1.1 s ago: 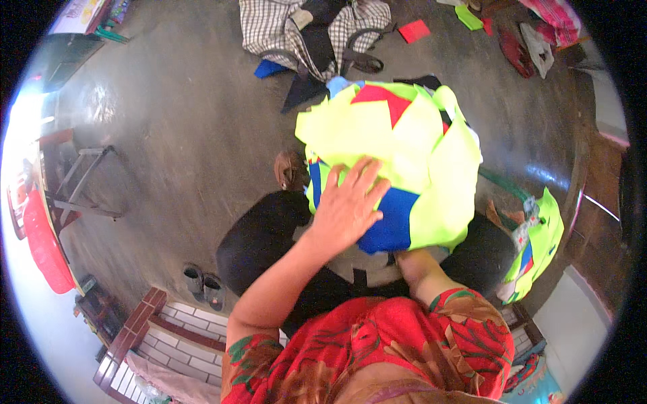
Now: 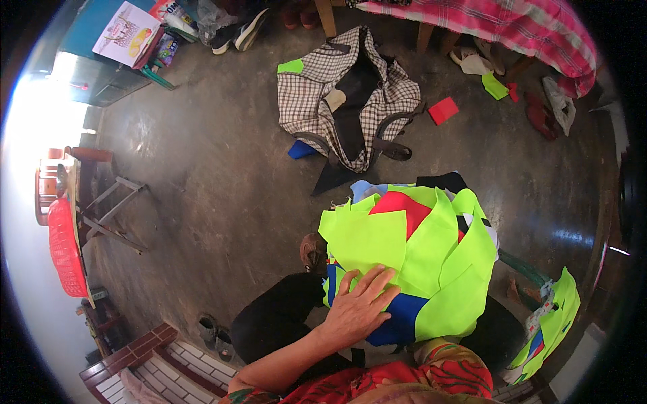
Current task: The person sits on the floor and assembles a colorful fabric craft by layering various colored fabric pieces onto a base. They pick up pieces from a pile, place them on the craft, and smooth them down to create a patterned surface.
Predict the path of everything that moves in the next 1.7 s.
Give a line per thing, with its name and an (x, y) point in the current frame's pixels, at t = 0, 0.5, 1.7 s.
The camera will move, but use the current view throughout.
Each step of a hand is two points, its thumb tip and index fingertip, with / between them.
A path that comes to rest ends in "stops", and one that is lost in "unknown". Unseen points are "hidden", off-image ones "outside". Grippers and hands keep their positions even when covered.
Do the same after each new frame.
multicolored layered fabric craft: (409, 261) (414, 261) (424, 268)
left hand: (386, 318)/(397, 290) (389, 313)/(399, 285) (377, 279)/(387, 258)
right hand: (435, 253)/(438, 249) (392, 279)/(393, 274) (485, 362)/(493, 364)

